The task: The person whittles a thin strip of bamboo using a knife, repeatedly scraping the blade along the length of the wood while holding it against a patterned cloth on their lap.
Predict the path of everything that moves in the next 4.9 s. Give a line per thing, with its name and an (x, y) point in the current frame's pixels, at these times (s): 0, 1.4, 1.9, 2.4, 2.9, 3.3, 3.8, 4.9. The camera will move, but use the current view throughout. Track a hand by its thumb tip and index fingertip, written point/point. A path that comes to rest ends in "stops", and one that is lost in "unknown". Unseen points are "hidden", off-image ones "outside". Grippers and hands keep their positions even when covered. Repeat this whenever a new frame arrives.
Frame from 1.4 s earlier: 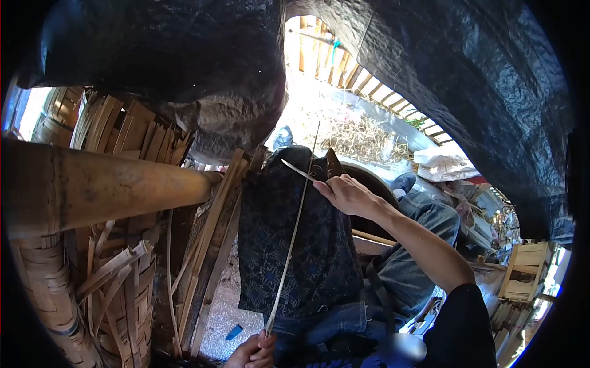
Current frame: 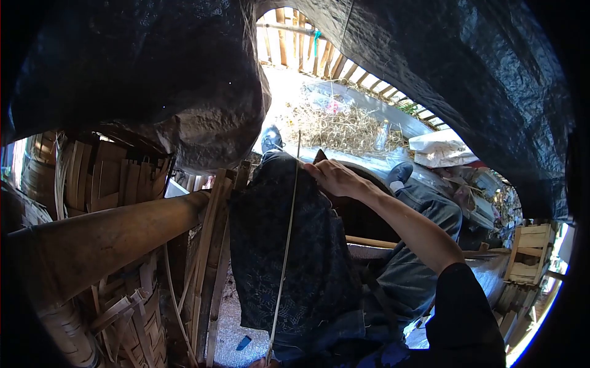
thin bamboo strip: (286, 258) (301, 244) (302, 243) (297, 243) (312, 255) stops
blue-handled knife: (305, 167) (352, 128) (344, 107) (384, 148) (402, 193) (338, 260) (329, 248) (330, 245)
left hand: (268, 359)/outside (278, 341)/(285, 354) (277, 344)/(285, 356) (287, 325)/(295, 335) (304, 292)/(314, 304) (307, 286)/(316, 298) stops
right hand: (308, 172)/(318, 175) (350, 130)/(338, 149) (333, 111)/(331, 124) (376, 154)/(374, 158) (399, 196)/(402, 196) (353, 265)/(355, 260) (337, 254)/(353, 258) (339, 250)/(351, 257)

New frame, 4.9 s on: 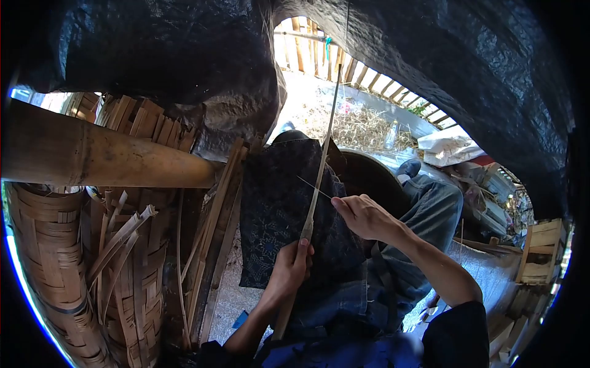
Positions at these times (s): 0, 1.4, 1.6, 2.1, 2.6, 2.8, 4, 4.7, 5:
thin bamboo strip: (313, 202) (303, 202) (311, 205) (280, 201) (287, 210) (286, 212) (282, 230) (279, 212) (308, 199)
blue-handled knife: (328, 197) (317, 194) (319, 173) (311, 197) (302, 207) (300, 205) (303, 176) (354, 109) (383, 155)
left hand: (305, 239)/(312, 255) (297, 237)/(304, 252) (303, 241)/(309, 256) (272, 257)/(281, 273) (279, 269)/(284, 285) (279, 271)/(285, 288) (265, 311)/(271, 328) (262, 313)/(266, 331) (290, 249)/(298, 268)
right hand: (336, 200)/(349, 213) (318, 200)/(337, 206) (321, 180)/(338, 191) (318, 202)/(331, 210) (308, 215)/(329, 218) (304, 210)/(327, 215) (310, 181)/(335, 191) (353, 108)/(357, 129) (386, 163)/(384, 182)

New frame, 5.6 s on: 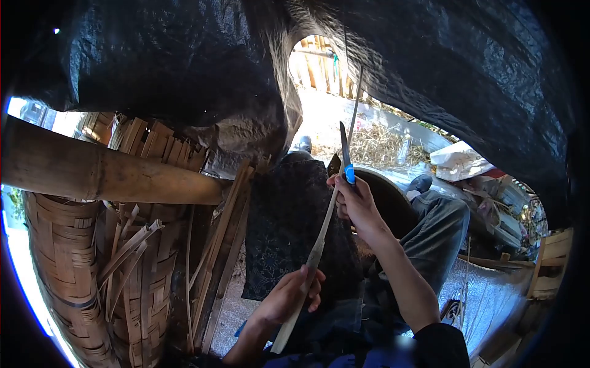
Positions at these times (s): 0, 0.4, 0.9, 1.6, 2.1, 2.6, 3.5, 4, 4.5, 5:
thin bamboo strip: (329, 213) (304, 217) (300, 208) (304, 229) (302, 238) (289, 235) (297, 231) (303, 232) (300, 223) (298, 225)
blue-handled knife: (348, 163) (340, 204) (324, 221) (318, 230) (316, 204) (313, 211) (306, 235) (319, 217) (317, 209) (314, 226)
left hand: (304, 267)/(320, 282) (283, 280)/(298, 289) (281, 269)/(290, 275) (281, 288)/(289, 296) (276, 302)/(285, 308) (270, 306)/(273, 313) (281, 292)/(284, 296) (284, 294)/(285, 297) (281, 298)/(277, 297) (278, 279)/(291, 289)
right hand: (338, 176)/(330, 184) (345, 206)/(341, 220) (332, 227)/(344, 234) (320, 235)/(336, 245) (320, 209)/(336, 222) (320, 215)/(333, 229) (314, 241)/(335, 254) (319, 224)/(342, 236) (318, 214)/(333, 228) (320, 232)/(335, 242)

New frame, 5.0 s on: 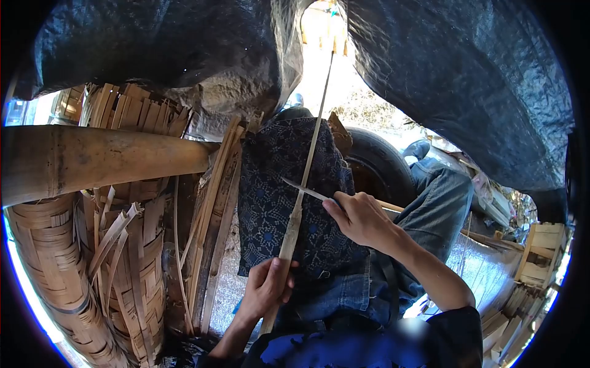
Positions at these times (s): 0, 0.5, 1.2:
thin bamboo strip: (301, 195) (298, 197) (291, 215)
blue-handled knife: (319, 196) (317, 190) (309, 186)
left hand: (281, 260)/(295, 268) (284, 269)/(295, 277) (272, 294)/(286, 302)
right hand: (327, 203)/(342, 214) (321, 195)/(344, 209) (314, 193)/(339, 203)

